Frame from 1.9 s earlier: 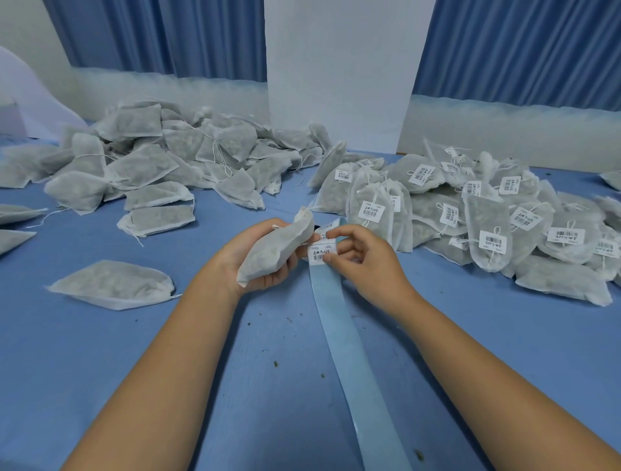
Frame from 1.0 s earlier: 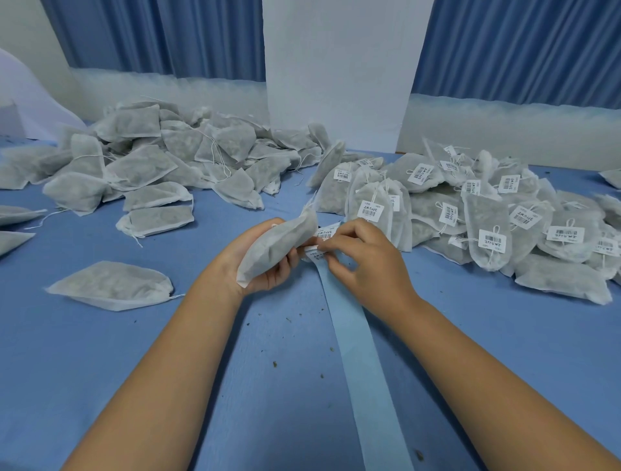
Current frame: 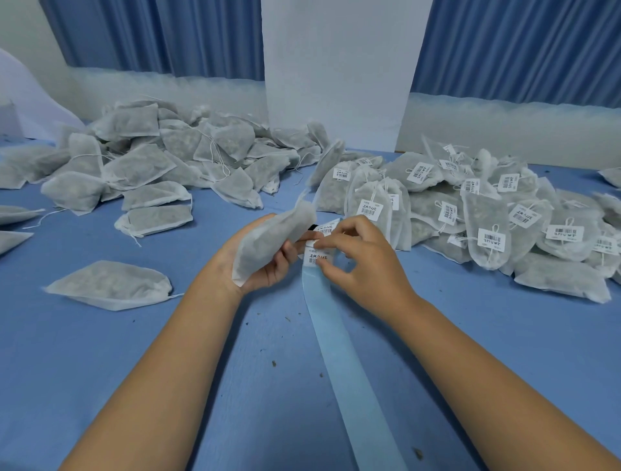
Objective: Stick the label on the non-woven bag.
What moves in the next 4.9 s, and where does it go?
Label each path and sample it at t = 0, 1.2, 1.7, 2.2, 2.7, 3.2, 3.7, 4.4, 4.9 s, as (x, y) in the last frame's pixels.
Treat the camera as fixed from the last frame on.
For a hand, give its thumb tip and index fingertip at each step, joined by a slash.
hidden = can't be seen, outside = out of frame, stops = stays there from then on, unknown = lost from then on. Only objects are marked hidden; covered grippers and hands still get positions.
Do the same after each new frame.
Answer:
white non-woven drawstring bag: (271, 241) (274, 249) (274, 249) (272, 245) (274, 247) (301, 277) (312, 272) (304, 257) (313, 268)
label roll with blue backing strip: (329, 325) (355, 328) (352, 328) (351, 328) (334, 329) (348, 326) stops
white barcode label: (317, 255) (324, 248) (322, 249) (320, 249) (318, 256) hidden hidden (330, 230) (328, 238)
left hand: (300, 218)/(315, 232) (293, 240)/(298, 242) (291, 241)/(294, 242) (289, 228)/(296, 234) (293, 233)/(299, 241) (323, 254)/(335, 237) (333, 259)/(326, 234) (313, 243)/(297, 246) (325, 256)/(326, 244)
right hand: (321, 257)/(316, 244) (333, 242)/(329, 225) (332, 243)/(329, 230) (335, 243)/(330, 237) (332, 253)/(330, 255) (330, 225)/(350, 191) (341, 221)/(363, 191) (336, 222)/(336, 226) (330, 235)/(337, 235)

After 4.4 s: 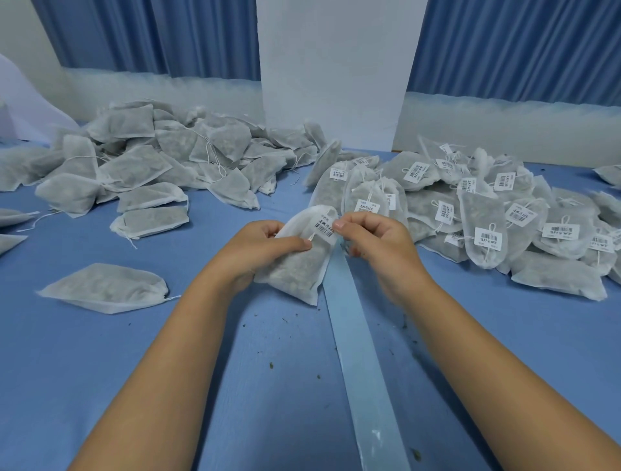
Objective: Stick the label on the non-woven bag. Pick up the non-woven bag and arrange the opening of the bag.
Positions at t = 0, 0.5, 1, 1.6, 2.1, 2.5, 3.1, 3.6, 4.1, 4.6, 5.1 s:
white non-woven drawstring bag: (301, 257) (309, 269) (314, 257) (317, 240) (363, 227) (364, 211) (357, 215) (363, 219) (370, 216) stops
white non-woven drawstring bag: (106, 288) (106, 288) (106, 288) (106, 288) (106, 288) (106, 288) (93, 289) (124, 286) (220, 288) (240, 288) (254, 286)
white barcode label: (326, 230) (324, 239) (320, 227) (315, 212) (368, 208) (362, 200) (351, 210) (370, 211) stops
left hand: (310, 244)/(293, 247) (321, 257)/(323, 244) (315, 218)/(326, 226) (300, 203)/(305, 231) (249, 241)/(255, 231) (214, 296)/(215, 294) (234, 312)/(226, 306) (257, 253)/(256, 257) (320, 231)/(318, 215) (296, 243)/(302, 256) (303, 225)/(308, 245)
right hand: (332, 223)/(332, 227) (327, 236)/(333, 235) (325, 225)/(330, 244) (324, 230)/(333, 206) (358, 239)/(358, 216) (351, 237)/(353, 211) (348, 240)/(334, 225) (344, 236)/(335, 225) (314, 236)/(311, 258) (342, 214)/(331, 221) (314, 242)/(304, 234)

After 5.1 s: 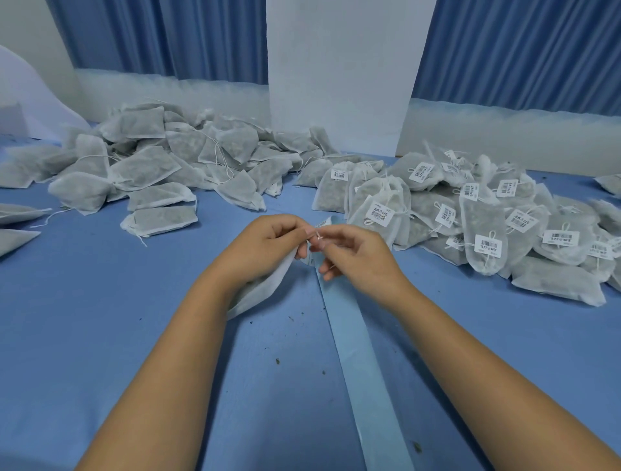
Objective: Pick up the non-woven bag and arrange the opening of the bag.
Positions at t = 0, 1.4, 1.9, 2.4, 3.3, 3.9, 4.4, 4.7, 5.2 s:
white non-woven drawstring bag: (264, 284) (299, 300) (300, 301) (302, 304) (301, 302) (297, 293) (295, 294) (294, 299) (294, 302)
left hand: (311, 226)/(316, 246) (310, 230)/(320, 244) (317, 235)/(320, 245) (316, 241)/(311, 254) (319, 233)/(325, 247) (319, 229)/(324, 241) (319, 228)/(324, 241) (315, 236)/(318, 249) (315, 247)/(326, 261)
right hand: (321, 243)/(312, 235) (320, 243)/(316, 243) (316, 245)/(329, 237) (319, 248)/(318, 256) (329, 244)/(323, 242) (323, 241)/(320, 237) stops

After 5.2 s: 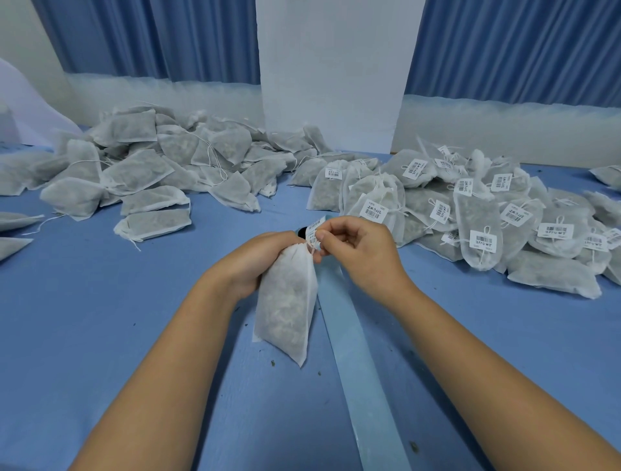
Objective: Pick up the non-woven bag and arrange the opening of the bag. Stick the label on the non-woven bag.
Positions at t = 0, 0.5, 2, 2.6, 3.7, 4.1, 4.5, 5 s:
white non-woven drawstring bag: (287, 303) (287, 306) (283, 312) (281, 309) (293, 251) (297, 252) (287, 265) (283, 256)
left hand: (308, 247)/(319, 261) (314, 234)/(317, 244) (324, 240)/(315, 251) (316, 247)/(315, 258) (281, 204)/(284, 208) (300, 227)/(301, 224) (290, 242)/(290, 244) (286, 234)/(302, 239)
right hand: (321, 234)/(316, 236) (339, 224)/(337, 226) (350, 222)/(349, 225) (353, 218)/(350, 220) (303, 249)/(303, 250) (306, 249)/(305, 250) (323, 245)/(343, 246) (325, 261)/(316, 232)

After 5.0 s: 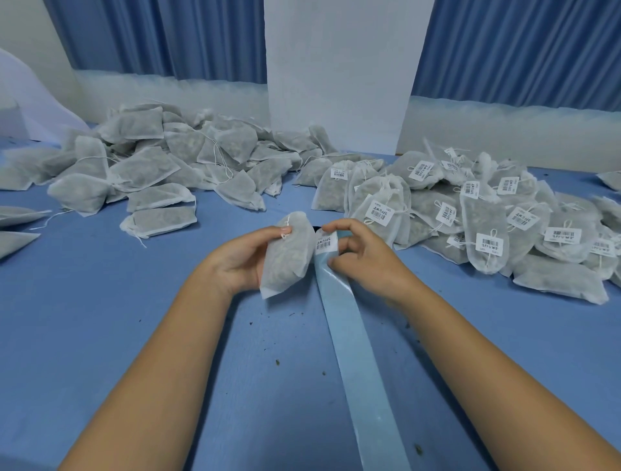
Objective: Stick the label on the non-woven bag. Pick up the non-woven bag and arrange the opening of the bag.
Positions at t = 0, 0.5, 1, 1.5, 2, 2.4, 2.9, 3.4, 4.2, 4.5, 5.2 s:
white non-woven drawstring bag: (288, 255) (292, 286) (294, 293) (296, 283) (312, 276) (309, 274) (314, 268) (316, 266) (335, 232) (373, 221) (371, 216)
white barcode label: (326, 245) (338, 248) (348, 233) (359, 217) (330, 223) (314, 236) (314, 237) (318, 239) (338, 203) (382, 203) (383, 200)
left hand: (293, 234)/(307, 238) (303, 267)/(311, 267) (311, 280)/(315, 277) (315, 269)/(312, 263) (320, 254)/(323, 249) (316, 248)/(320, 243) (311, 233)/(320, 237) (311, 233)/(322, 230) (299, 209)/(308, 214) (284, 220)/(294, 223) (309, 235)/(300, 223)
right hand: (331, 261)/(323, 232) (329, 251)/(326, 241) (336, 247)/(338, 261) (373, 209)/(364, 213) (346, 217)/(341, 214) (318, 242)/(312, 237) (322, 235)/(311, 240) (324, 227)/(318, 237) (345, 224)/(348, 199) (382, 220)/(371, 208) (370, 224)/(372, 206)

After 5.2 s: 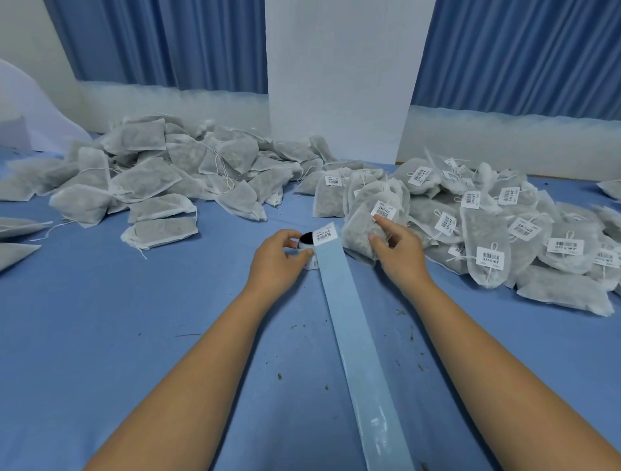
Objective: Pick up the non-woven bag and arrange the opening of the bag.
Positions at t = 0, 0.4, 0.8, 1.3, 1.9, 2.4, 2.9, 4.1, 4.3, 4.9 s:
white non-woven drawstring bag: (372, 227) (372, 218) (369, 212) (365, 205) (371, 206) stops
white non-woven drawstring bag: (161, 232) (161, 232) (161, 232) (171, 229) (276, 197) (283, 195) (265, 209) (266, 198) (277, 207) (275, 210)
white barcode label: (383, 211) (386, 207) (369, 214) (362, 208) (370, 212) (370, 212) (370, 212) hidden hidden hidden
left hand: (310, 246)/(301, 234) (291, 247)/(285, 228) (224, 248)/(222, 241) (214, 235)/(204, 227) (257, 204)/(254, 197) (259, 211)/(259, 207) (241, 222)/(241, 216) (287, 210)/(240, 179) (301, 231)/(278, 200) (280, 219)/(274, 235)
right hand: (371, 235)/(373, 217) (371, 233)/(375, 214) (354, 235)/(348, 227) (346, 239)/(333, 235) (318, 214)/(319, 199) (316, 213)/(309, 209) (320, 218)/(312, 226) (293, 199)/(308, 207) (287, 205)/(297, 219) (298, 212)/(299, 220)

